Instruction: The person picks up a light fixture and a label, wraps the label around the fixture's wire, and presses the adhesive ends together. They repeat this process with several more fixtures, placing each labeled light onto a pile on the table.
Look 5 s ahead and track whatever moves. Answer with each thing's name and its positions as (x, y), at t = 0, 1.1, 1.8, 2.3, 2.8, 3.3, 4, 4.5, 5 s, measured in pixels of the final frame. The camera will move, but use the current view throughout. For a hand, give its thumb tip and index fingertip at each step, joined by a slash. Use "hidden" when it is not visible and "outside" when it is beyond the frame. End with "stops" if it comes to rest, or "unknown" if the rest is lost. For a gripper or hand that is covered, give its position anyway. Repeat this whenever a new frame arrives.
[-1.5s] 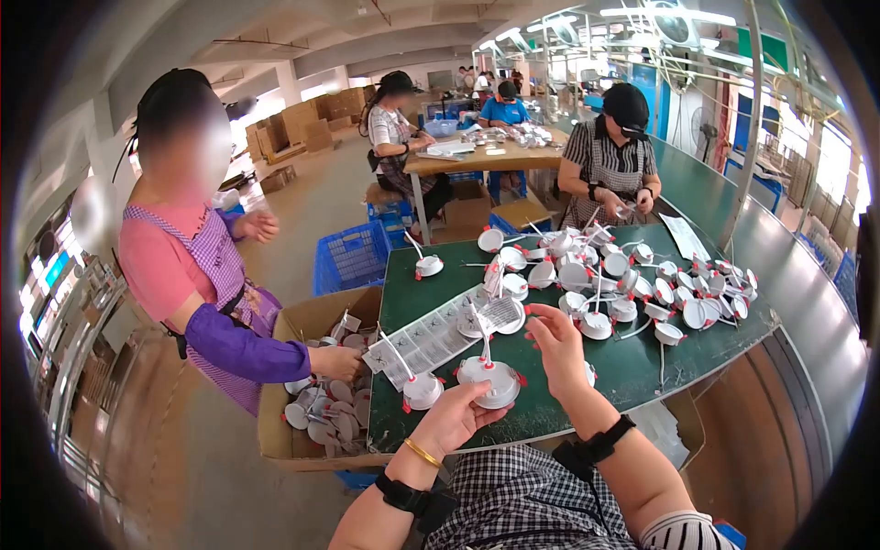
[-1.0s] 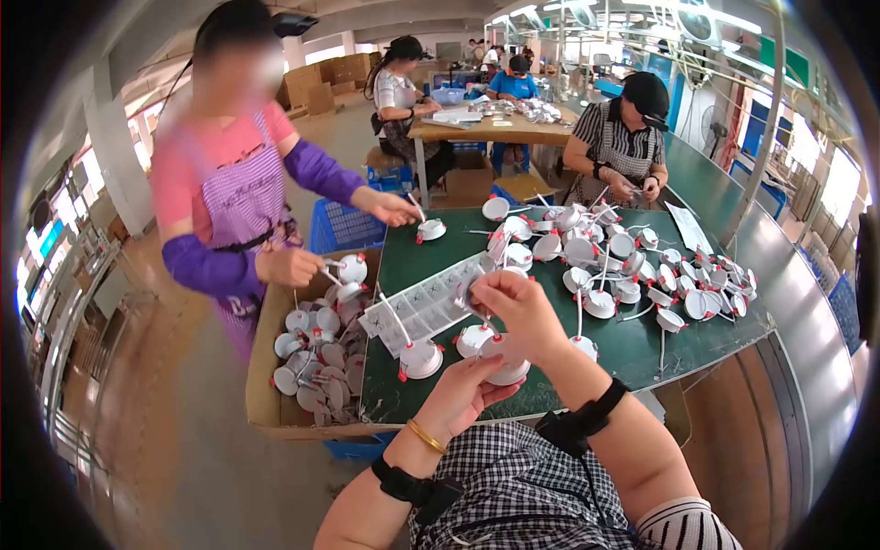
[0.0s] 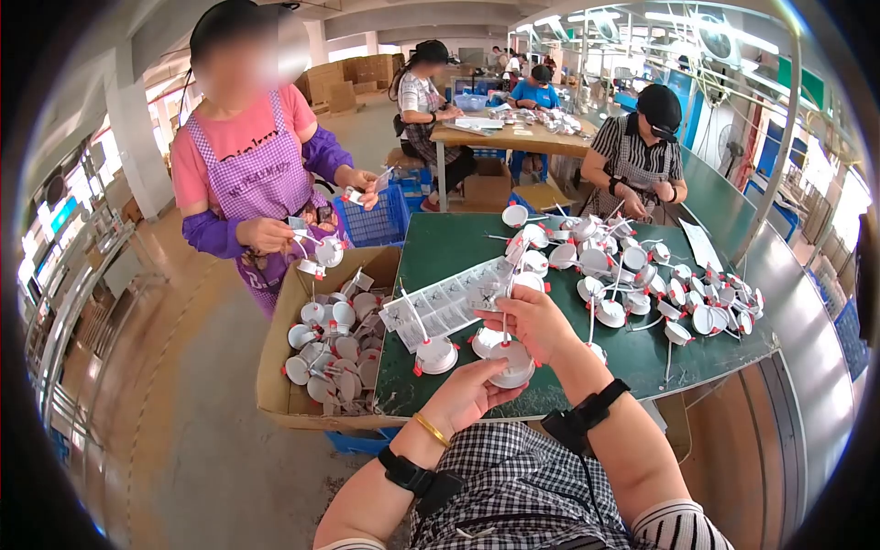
white round downlight with red clips: (509, 363) (536, 272) (442, 243) (440, 185) stops
white round downlight with red clips: (436, 356) (436, 356) (436, 356) (436, 356) (438, 352) (417, 283) (447, 283) hidden hidden
white round downlight with red clips: (487, 342) (487, 342) (487, 342) (487, 342) (487, 342) (487, 342) (496, 339) (463, 326) (426, 292)
left hand: (503, 360)/(517, 357) (459, 304)/(461, 291) (421, 271)/(413, 272) (376, 279)/(379, 277) (442, 366)/(423, 343) (422, 299)/(408, 271) (497, 318)/(493, 317) (451, 303)/(457, 304) (430, 267)/(433, 274)
right hand: (501, 300)/(490, 298) (549, 369)/(544, 356) (543, 384)/(539, 373) (542, 387)/(538, 377) stops

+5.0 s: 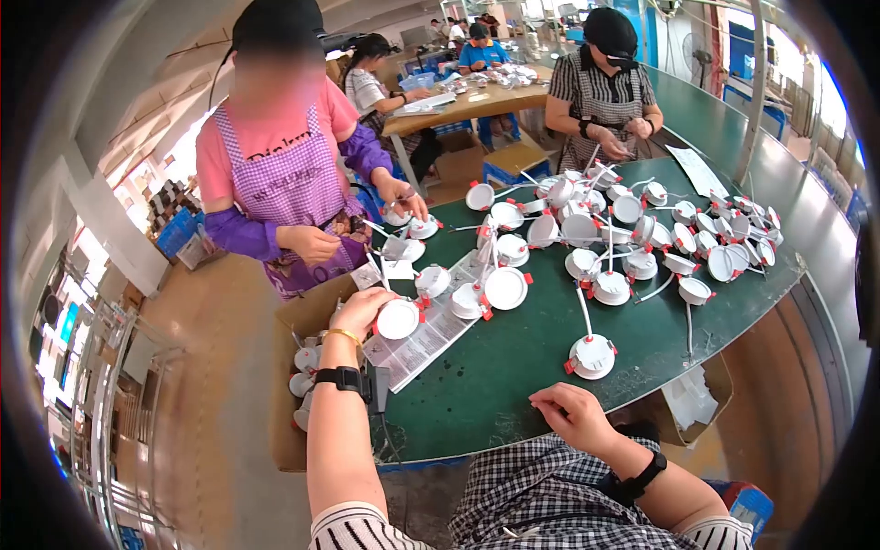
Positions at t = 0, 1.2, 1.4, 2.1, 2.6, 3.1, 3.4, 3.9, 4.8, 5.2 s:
white round downlight with red clips: (397, 319) (326, 355) (327, 354) (326, 389) hidden hidden hidden hidden hidden hidden
white round downlight with red clips: (591, 356) (538, 380) (541, 385) (566, 369) stops
white round downlight with red clips: (433, 280) (433, 280) (433, 280) (433, 280) (424, 284) (433, 250) (411, 222) stops
white round downlight with red clips: (467, 301) (467, 301) (467, 301) (467, 301) (467, 301) (467, 301) (467, 301) (446, 299) (384, 342) (393, 325)
left hand: (391, 293)/(398, 299) (324, 383)/(324, 385) (317, 389)/(316, 391) (315, 382)/(311, 381) (337, 428)/(336, 427) (331, 431)/(332, 431) (324, 435)/(326, 434) (317, 437)/(320, 436) (381, 291)/(394, 292) (391, 279)/(400, 282)
right hand: (543, 408)/(538, 400) (544, 350)/(542, 341) (547, 350)/(543, 342) (583, 320)/(584, 300) (410, 275)/(414, 272) (428, 238)/(429, 239) (469, 207)/(470, 205) (467, 240)/(471, 250) (403, 270)/(406, 281) (404, 265)/(406, 273)

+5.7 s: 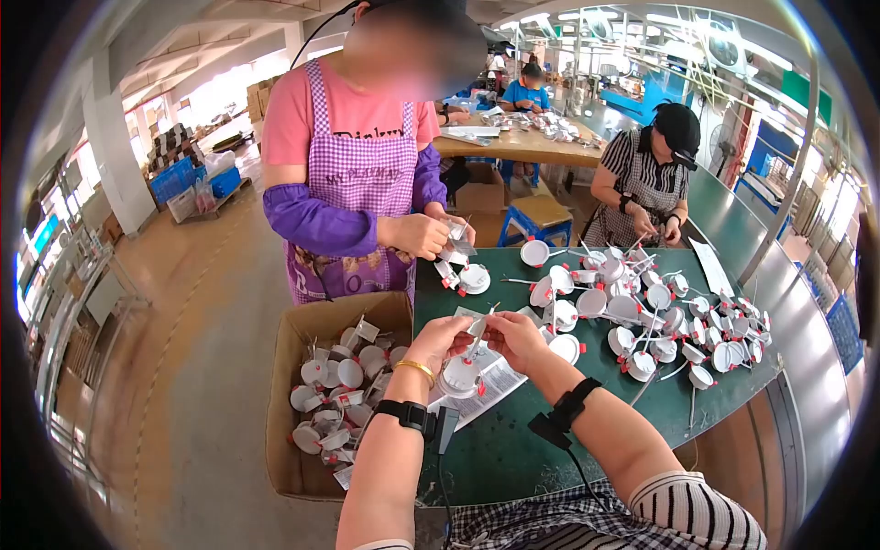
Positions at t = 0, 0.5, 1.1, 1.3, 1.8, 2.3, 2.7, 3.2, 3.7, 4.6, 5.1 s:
white round downlight with red clips: (459, 375) (444, 360) (477, 312) (477, 312) (477, 312) (477, 312) hidden hidden hidden hidden hidden
white round downlight with red clips: (564, 349) (564, 349) (564, 349) (564, 349) (564, 349) (553, 357) (516, 323) (477, 317) hidden hidden hidden
sheet of printed grey labels: (488, 381) (488, 381) (488, 381) (488, 381) (488, 381) (488, 381) (488, 381) (488, 381) (488, 381) (488, 381) (506, 355)
left hand: (470, 323)/(473, 326) (451, 321)/(455, 313) (425, 397)/(426, 389) (478, 392)/(480, 386) (552, 350)/(548, 338) (554, 323)/(546, 320) (497, 285)/(496, 284) (451, 279)/(448, 280) (527, 362)/(521, 347) (609, 458)/(615, 433) (491, 338)/(481, 336)
right hand: (490, 316)/(485, 320) (485, 304)/(480, 307) (495, 312)/(498, 296) (618, 344)/(618, 329) (634, 406)/(630, 396) (641, 415)/(638, 409) (643, 418)/(640, 413) (641, 417)/(638, 413) (637, 396)/(631, 394) (631, 399)/(632, 389) (645, 403)/(651, 381)

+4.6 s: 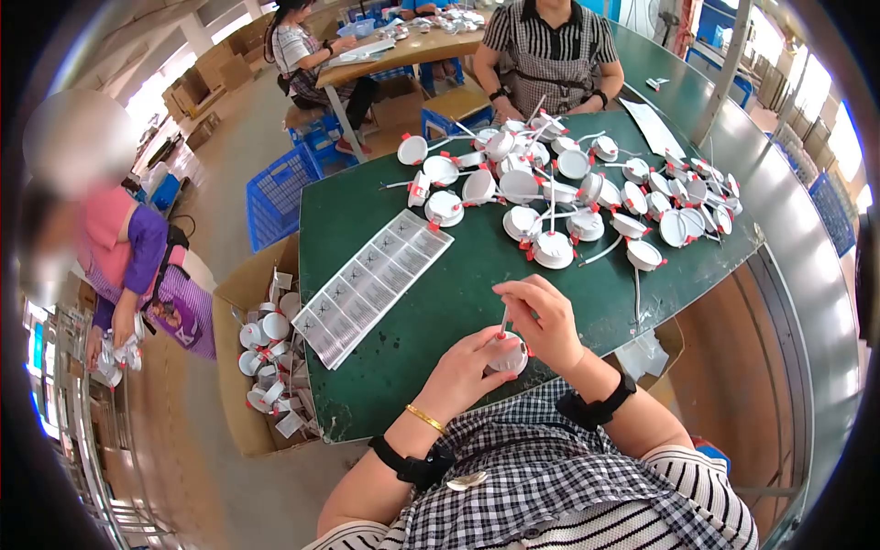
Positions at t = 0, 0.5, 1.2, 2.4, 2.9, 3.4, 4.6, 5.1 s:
sheet of printed grey labels: (371, 286) (384, 269) (419, 368) (509, 418) (524, 412) (523, 405) (533, 417) (532, 419)
left hand: (510, 374)/(512, 342) (363, 255)/(354, 256) (375, 359)/(369, 351) (506, 415)/(497, 407) (501, 413)/(500, 395) (517, 406)/(509, 403) (525, 417)/(521, 405) (506, 408)/(501, 400)
right hand: (508, 301)/(503, 287) (534, 303)/(533, 274) (531, 337)/(516, 309) (575, 403)/(582, 389) (602, 386)/(610, 379) (613, 376)/(623, 352) (562, 410)/(565, 398) (574, 404)/(579, 397)

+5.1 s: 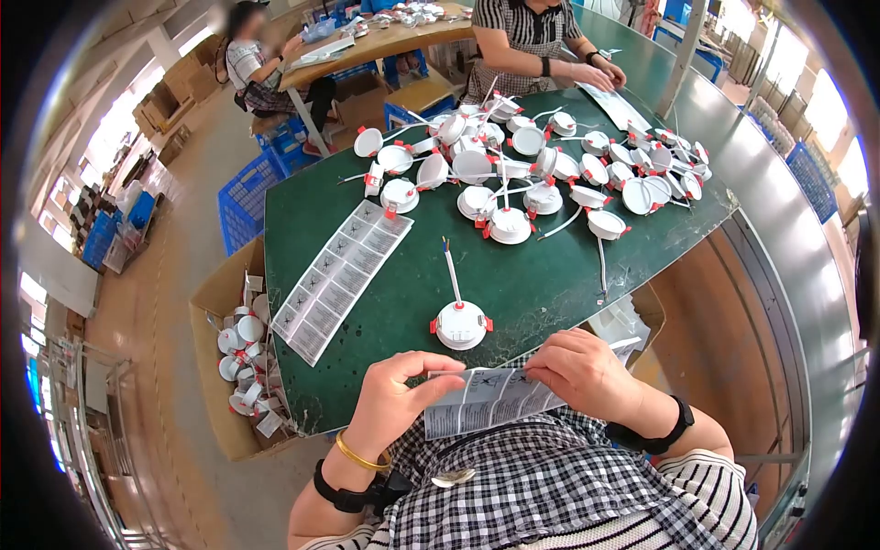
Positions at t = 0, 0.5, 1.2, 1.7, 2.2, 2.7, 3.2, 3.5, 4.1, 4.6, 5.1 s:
sheet of printed grey labels: (492, 396) (495, 390) (483, 383) (328, 313) (339, 320) stops
small grey adhesive label: hidden hidden hidden hidden hidden hidden hidden hidden (484, 330) (472, 373) (416, 354)
left hand: (460, 384)/(454, 376) (453, 379)/(450, 369) (423, 374)/(423, 369) (235, 332)/(238, 326) (354, 257)/(352, 256) (375, 258)/(370, 254) (383, 324)/(379, 321) (370, 385)/(368, 377) (425, 347)/(430, 330) (450, 389)/(445, 367) (414, 370)/(411, 348)
right hand: (534, 378)/(538, 370) (526, 385)/(523, 368) (534, 375)/(531, 340) (522, 293)/(514, 285) (415, 249)/(408, 252) (391, 245)/(396, 259) (391, 249)/(399, 259) (400, 241)/(402, 245) (534, 317)/(508, 317) (497, 367)/(485, 351) (448, 301)/(449, 299)

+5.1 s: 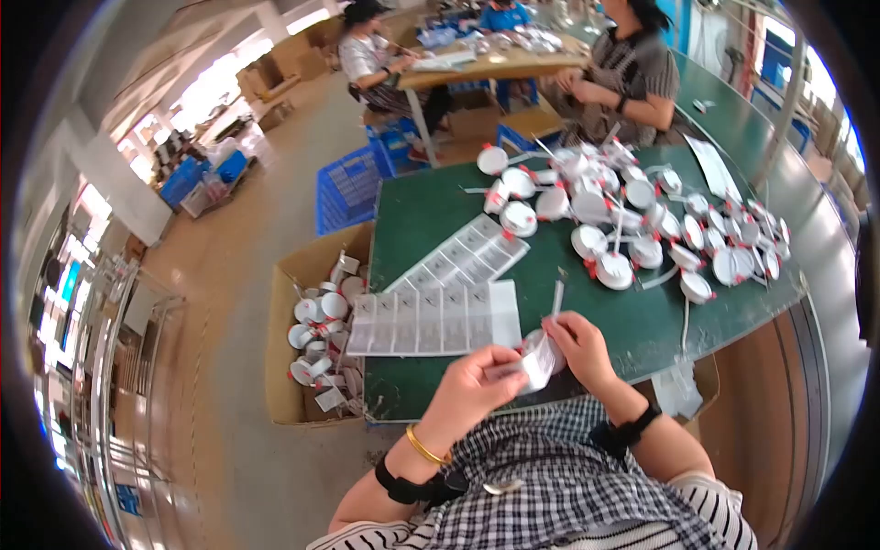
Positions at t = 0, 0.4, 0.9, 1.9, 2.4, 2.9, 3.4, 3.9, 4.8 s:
white round downlight with red clips: (545, 353) (597, 401) (592, 420) (587, 428) (588, 429) (591, 426) stops
small grey adhesive label: (527, 367) (545, 364) (570, 345) (577, 359) (584, 358) (591, 357) (581, 359) stops
left hand: (523, 380)/(522, 361) (536, 377)/(535, 366) (548, 357)/(545, 346) (565, 361)/(560, 357) unknown
right hand: (553, 327)/(553, 325) (611, 371)/(602, 370) (587, 390)/(590, 384) stops

